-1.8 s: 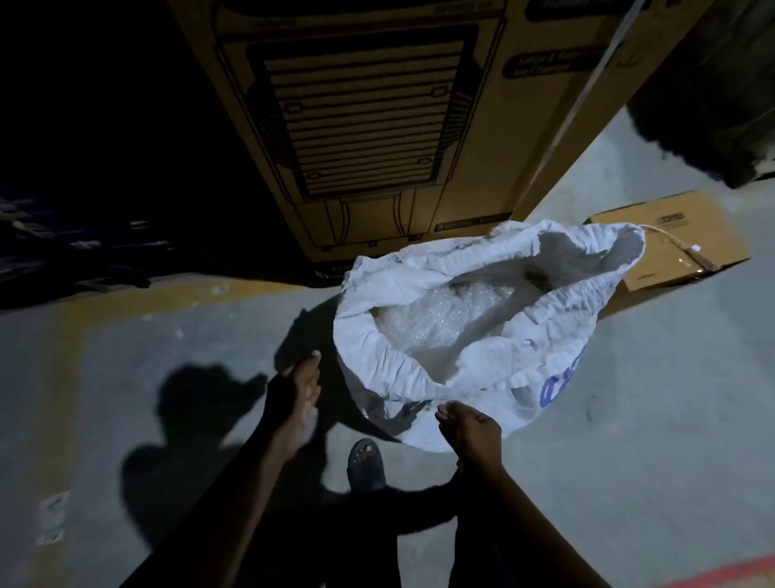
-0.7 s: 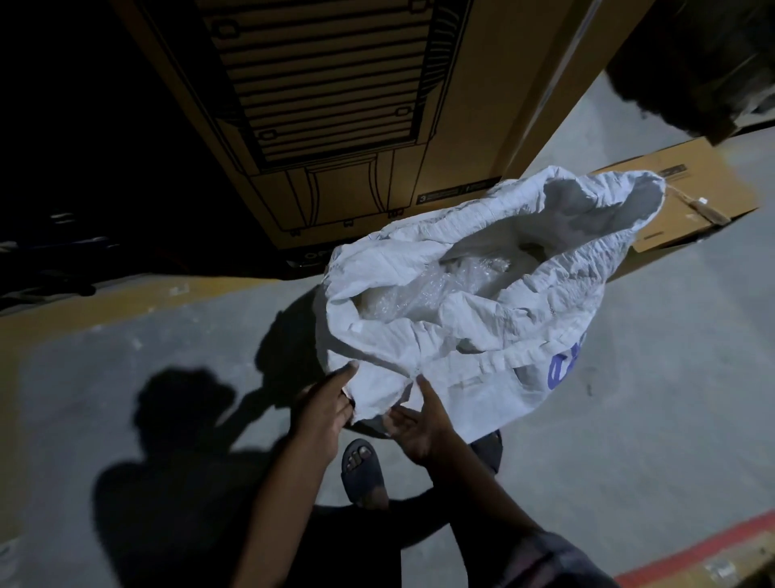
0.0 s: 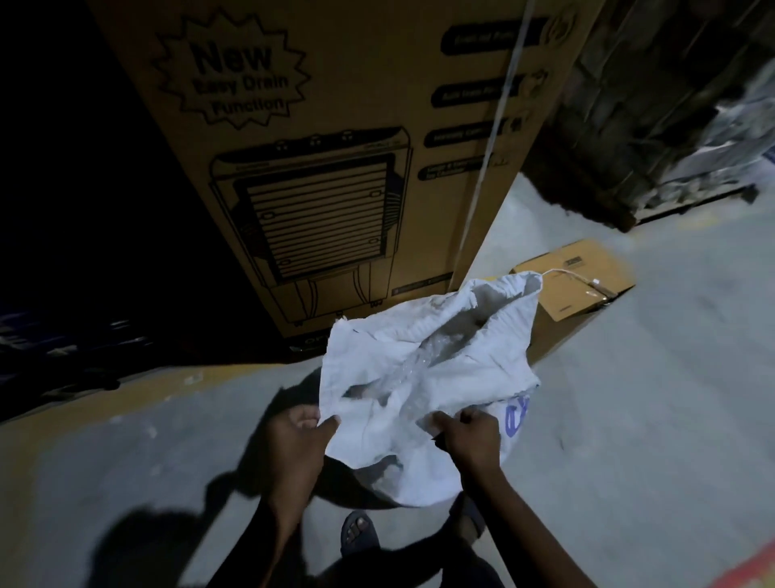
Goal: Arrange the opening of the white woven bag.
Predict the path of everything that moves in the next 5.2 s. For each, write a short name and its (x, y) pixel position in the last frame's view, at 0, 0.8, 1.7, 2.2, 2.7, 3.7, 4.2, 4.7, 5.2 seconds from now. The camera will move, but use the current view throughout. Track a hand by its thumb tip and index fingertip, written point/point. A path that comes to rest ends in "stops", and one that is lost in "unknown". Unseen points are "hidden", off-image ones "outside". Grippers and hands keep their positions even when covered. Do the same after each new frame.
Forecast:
white woven bag: (424, 382) (457, 387) (453, 377) (453, 382) (448, 375) (467, 364) (469, 354) (478, 353) (472, 362)
left hand: (336, 419)/(328, 415) (385, 461)/(395, 465) (430, 404)/(404, 380) (405, 395)/(422, 370) (436, 410)/(437, 416) (437, 354)/(437, 348) (445, 360)/(446, 355) (444, 346)/(448, 340) (432, 375)/(427, 358)
right hand: (432, 424)/(447, 435) (375, 407)/(404, 413) (413, 447)/(404, 441) (474, 349)/(469, 374) (439, 366)/(438, 367) (505, 335)/(487, 342) (544, 320)/(543, 329) (582, 375)/(594, 374) (523, 296)/(533, 305)

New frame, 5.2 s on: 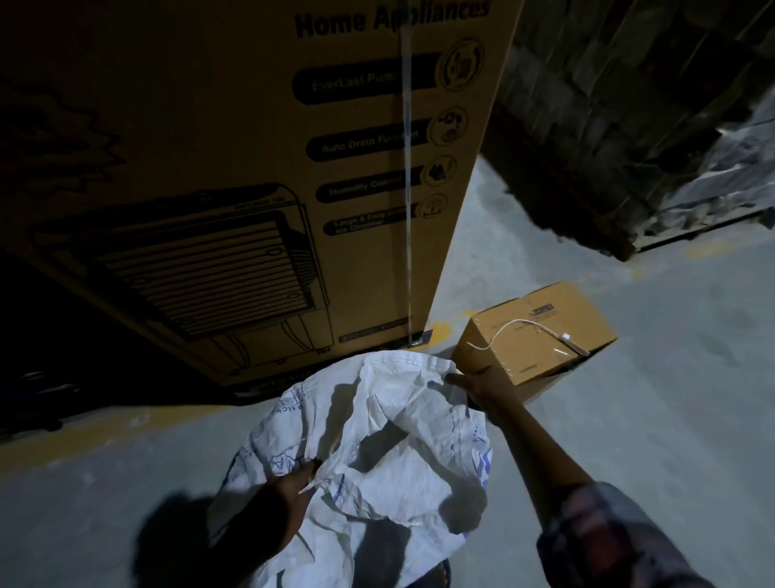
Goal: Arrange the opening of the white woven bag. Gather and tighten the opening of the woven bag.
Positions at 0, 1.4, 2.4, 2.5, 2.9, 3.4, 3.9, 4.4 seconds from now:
white woven bag: (369, 467) (365, 474) (304, 483) (299, 484) (264, 517) (266, 519) (252, 527) (326, 476)
left hand: (313, 486)/(316, 458) (320, 400)/(302, 410) unknown
right hand: (445, 378)/(460, 387) (277, 508)/(323, 532) unknown

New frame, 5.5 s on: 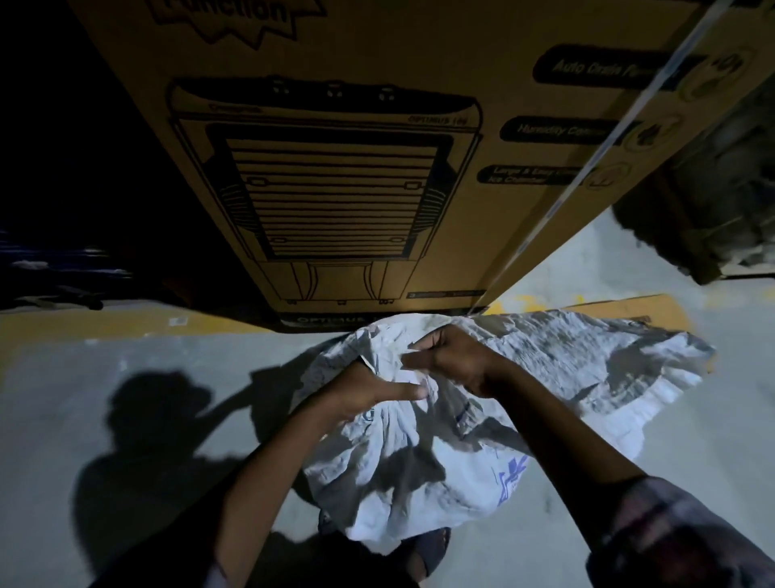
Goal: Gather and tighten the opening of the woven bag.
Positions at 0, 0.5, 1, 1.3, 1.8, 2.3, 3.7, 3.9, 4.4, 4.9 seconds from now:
white woven bag: (448, 424) (440, 409) (423, 427) (429, 430) (428, 432) (454, 431) (466, 424) (467, 419) (468, 411) (468, 403)
left hand: (423, 390)/(419, 367) (414, 356)/(399, 345) (396, 365)/(386, 357) (424, 407)/(420, 391) (426, 375)/(398, 368) (456, 383)/(427, 362) (457, 362)/(417, 354) (471, 365)/(434, 347) (476, 369)/(450, 350) (475, 358)/(436, 349)
right hand: (402, 362)/(414, 378) (456, 380)/(489, 401) (412, 350)/(427, 368) (429, 373)/(428, 383) (448, 409)/(474, 406) (477, 362)/(491, 365) (523, 335)/(520, 341) (491, 365)/(496, 374) (482, 353)/(515, 365) (492, 373)/(509, 380)

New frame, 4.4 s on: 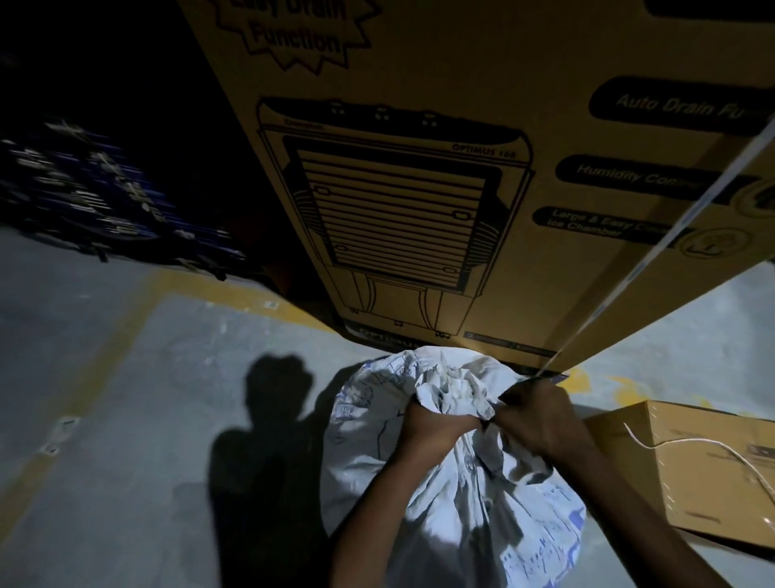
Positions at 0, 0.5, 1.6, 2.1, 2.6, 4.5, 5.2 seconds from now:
white woven bag: (454, 467) (459, 459) (450, 464) (443, 451) (441, 460) (441, 462) (435, 454)
left hand: (480, 425)/(459, 394) (481, 412)/(448, 390) (486, 418)/(468, 389) (482, 409)/(463, 390) (474, 455)/(458, 399) (458, 489)/(437, 425) (486, 462)/(468, 443)
right hand: (490, 408)/(520, 434) (496, 435)/(513, 451) (498, 416)/(494, 416) (417, 441)/(444, 409) (458, 423)/(467, 424) (438, 443)/(449, 442) (441, 436)/(450, 439)

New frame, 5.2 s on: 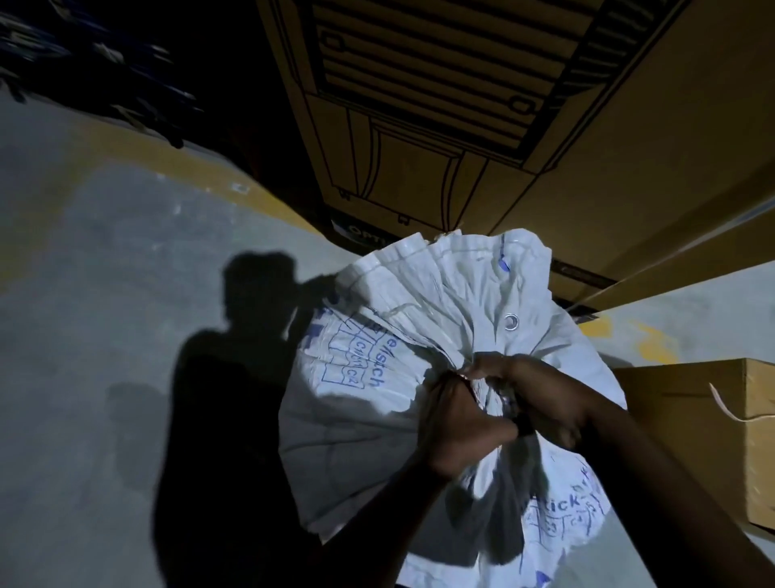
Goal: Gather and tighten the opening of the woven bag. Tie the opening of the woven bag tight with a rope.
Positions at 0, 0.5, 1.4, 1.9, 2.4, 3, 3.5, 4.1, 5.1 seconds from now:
white woven bag: (448, 400) (458, 400) (486, 409) (470, 410) (458, 403) (467, 391) (451, 399) (444, 391) (442, 404)
thin white tie cord: (739, 418) (739, 418) (739, 418) (739, 418) (739, 418) outside (618, 387) hidden hidden
left hand: (523, 420)/(494, 388) (485, 375)/(466, 358) (508, 374)/(470, 376) (499, 387)/(465, 374) (483, 385)/(449, 360) (485, 386)/(451, 360) (488, 384)/(447, 369) (485, 379)/(455, 366) (473, 385)/(458, 365)
right hand: (463, 376)/(481, 383) (499, 358)/(491, 375) (720, 454)/(748, 413) (709, 459)/(768, 421) (720, 449)/(766, 408) (744, 439)/(734, 441) (649, 436)/(641, 420) (502, 405)/(478, 387) (487, 392)/(487, 394)

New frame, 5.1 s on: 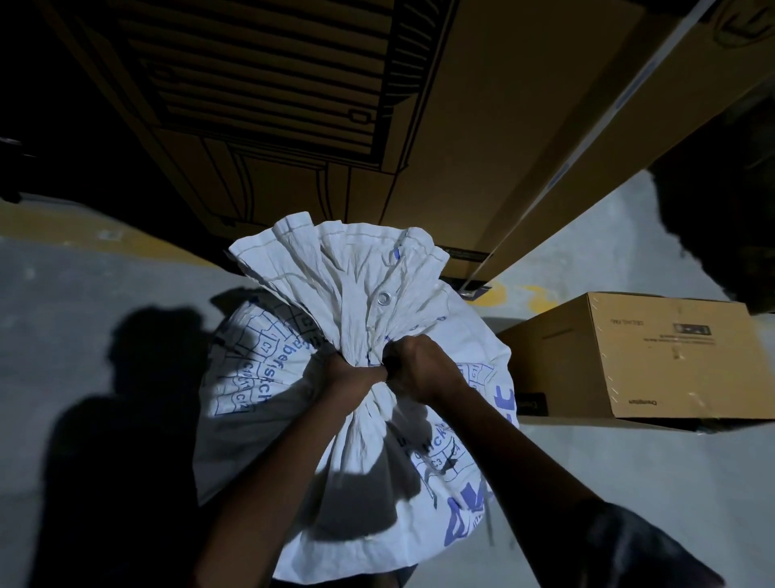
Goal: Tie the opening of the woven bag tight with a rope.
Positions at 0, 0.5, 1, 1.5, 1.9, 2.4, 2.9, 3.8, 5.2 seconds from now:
white woven bag: (361, 400) (359, 398) (349, 399) (344, 396) (358, 409) (367, 418) (366, 407) (364, 410) (357, 401)
thin white tie cord: hidden (422, 370) (397, 360) (297, 384) (400, 420) (409, 425) (411, 418) (410, 420) (377, 410)
left hand: (383, 373)/(368, 360) (393, 360)/(363, 340) (314, 346)/(339, 345) (299, 402)/(305, 396) (355, 430)/(368, 433) (402, 418)/(382, 420) (382, 413)/(363, 418) (400, 413)/(374, 436) (373, 425)/(351, 441)
right hand: (397, 376)/(397, 378) (446, 409)/(451, 413) (421, 400)/(430, 403) (427, 404)/(429, 417) (419, 440)/(412, 429) (427, 436)/(417, 434) (430, 437)/(423, 418) (417, 432)/(420, 412) (392, 426)/(387, 418)

